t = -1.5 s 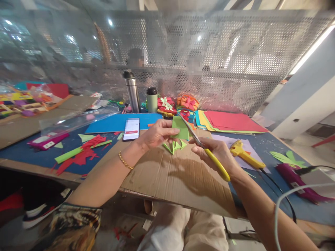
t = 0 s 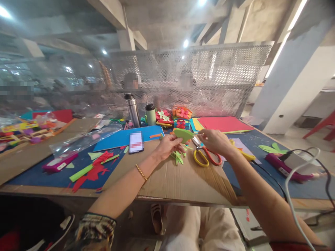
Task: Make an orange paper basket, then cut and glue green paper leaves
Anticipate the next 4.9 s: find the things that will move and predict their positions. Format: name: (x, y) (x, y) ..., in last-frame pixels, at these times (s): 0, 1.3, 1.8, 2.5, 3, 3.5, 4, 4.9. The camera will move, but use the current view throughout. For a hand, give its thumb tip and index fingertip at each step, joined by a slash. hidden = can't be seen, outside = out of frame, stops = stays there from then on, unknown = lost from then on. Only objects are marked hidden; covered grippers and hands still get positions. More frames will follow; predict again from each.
green folded paper cutout: (183, 135) (186, 143) (186, 140) (192, 136) (187, 135) (179, 134) (182, 137) (181, 136)
left hand: (186, 139)/(186, 141) (189, 144)/(186, 145) (188, 141)/(184, 143) (191, 145)/(191, 133) (187, 136)/(184, 145) (181, 133)/(180, 133) (185, 135)/(181, 145) (186, 136)/(180, 144)
right hand: (197, 138)/(196, 139) (190, 136)/(192, 142) (185, 140)/(191, 146) (193, 132)/(197, 140) (193, 134)/(196, 143) (183, 141)/(190, 149) (187, 136)/(191, 145) (186, 141)/(190, 147)

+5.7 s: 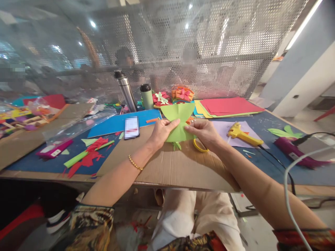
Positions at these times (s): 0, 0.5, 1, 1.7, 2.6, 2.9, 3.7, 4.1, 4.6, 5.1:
green folded paper cutout: (179, 122) (185, 126) (184, 129) (183, 128) (182, 126) (182, 127) (182, 126) (182, 131) (187, 136) (186, 138)
left hand: (185, 120)/(176, 131) (188, 123)/(181, 131) (189, 133)/(187, 127) (189, 131)/(185, 126) (189, 126)/(179, 131) (189, 124)/(178, 132) (188, 126)/(179, 131) (187, 128)/(184, 126) (181, 125)/(179, 131) (189, 134)/(180, 134)

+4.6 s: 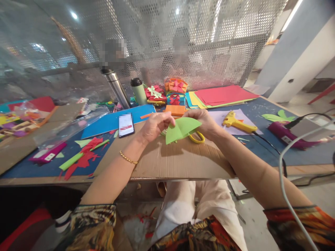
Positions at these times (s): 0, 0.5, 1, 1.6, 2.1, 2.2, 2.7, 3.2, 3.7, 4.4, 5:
green folded paper cutout: (181, 129) (180, 131) (179, 136) (187, 132) (180, 128) (181, 127) (181, 126) (177, 120) (174, 113) (164, 102) (158, 97)
yellow-handled scissors: (197, 137) (197, 137) (197, 137) (197, 137) (197, 137) (197, 137) (197, 137) (197, 137) (194, 130) (195, 119) (159, 139)
left hand: (174, 118)/(173, 124) (183, 126)/(174, 127) (180, 122)/(175, 128) (183, 129)/(177, 128) (178, 124)/(174, 125) (181, 125)/(176, 128) (182, 122)/(178, 127) (183, 120)/(178, 125) (173, 113)/(170, 117) (164, 103)/(160, 108) (159, 93)/(156, 104)
right hand: (177, 123)/(183, 124) (177, 122)/(183, 127) (176, 126)/(184, 130) (173, 129)/(181, 131) (174, 124)/(187, 127) (175, 124)/(187, 127) (177, 118)/(187, 125) (181, 116)/(176, 115) (197, 121)/(199, 124) (195, 120)/(195, 119) (159, 120)/(169, 125)

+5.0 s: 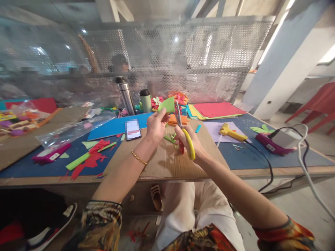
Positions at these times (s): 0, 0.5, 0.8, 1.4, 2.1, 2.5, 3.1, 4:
green folded paper cutout: (167, 106) (172, 107) (172, 107) (173, 108) (176, 110) (178, 112) (173, 112) (169, 115)
yellow-handled scissors: (184, 134) (183, 132) (185, 132) (186, 133) (189, 134) (190, 135) (203, 124) (194, 126)
left hand: (169, 103)/(165, 111) (172, 106)/(170, 113) (171, 106)/(169, 112) (175, 107)/(171, 113) (178, 110)/(174, 116) (181, 113)/(176, 117) (173, 113)/(172, 113) (173, 115)/(168, 118)
right hand: (171, 124)/(176, 130) (171, 126)/(175, 129) (172, 125)/(175, 129) (173, 125)/(177, 131) (176, 125)/(179, 130) (179, 126)/(180, 131) (189, 119)/(193, 123) (181, 130)/(186, 130)

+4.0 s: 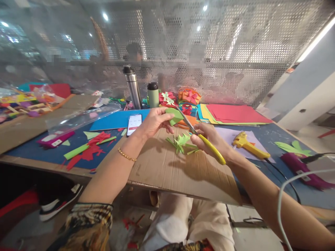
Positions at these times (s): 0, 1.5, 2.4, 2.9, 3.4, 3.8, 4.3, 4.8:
left hand: (178, 116)/(173, 119) (182, 119)/(177, 119) (184, 120)/(179, 119) (184, 118)/(179, 118) (181, 118)/(178, 119) (182, 118)/(177, 117) (184, 120)/(178, 121) (182, 119)/(180, 120)

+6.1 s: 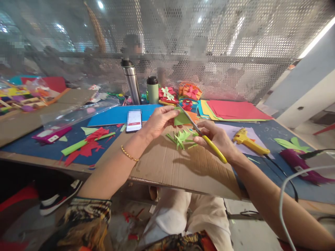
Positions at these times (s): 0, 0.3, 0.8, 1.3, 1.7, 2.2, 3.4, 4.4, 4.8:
green folded paper cutout: (182, 118) (183, 119) (182, 121) (183, 117) (190, 126) (192, 129) (189, 128) (191, 131) (187, 127)
yellow-handled scissors: (204, 137) (204, 137) (205, 137) (206, 142) (215, 153) stops
left hand: (186, 111)/(179, 116) (188, 112)/(180, 119) (183, 115)/(177, 121) (183, 112)/(182, 115) (194, 125)/(191, 128) (198, 125)/(196, 131) (192, 115)/(187, 125) (200, 133)/(194, 127) (195, 127)/(190, 122)
right hand: (189, 138)/(193, 132) (188, 138)/(194, 134) (189, 135)/(195, 134) (205, 140)/(202, 136) (195, 130)/(193, 135) (188, 132)/(202, 141) (197, 127)/(205, 136) (191, 129)/(199, 137) (190, 131)/(195, 137)

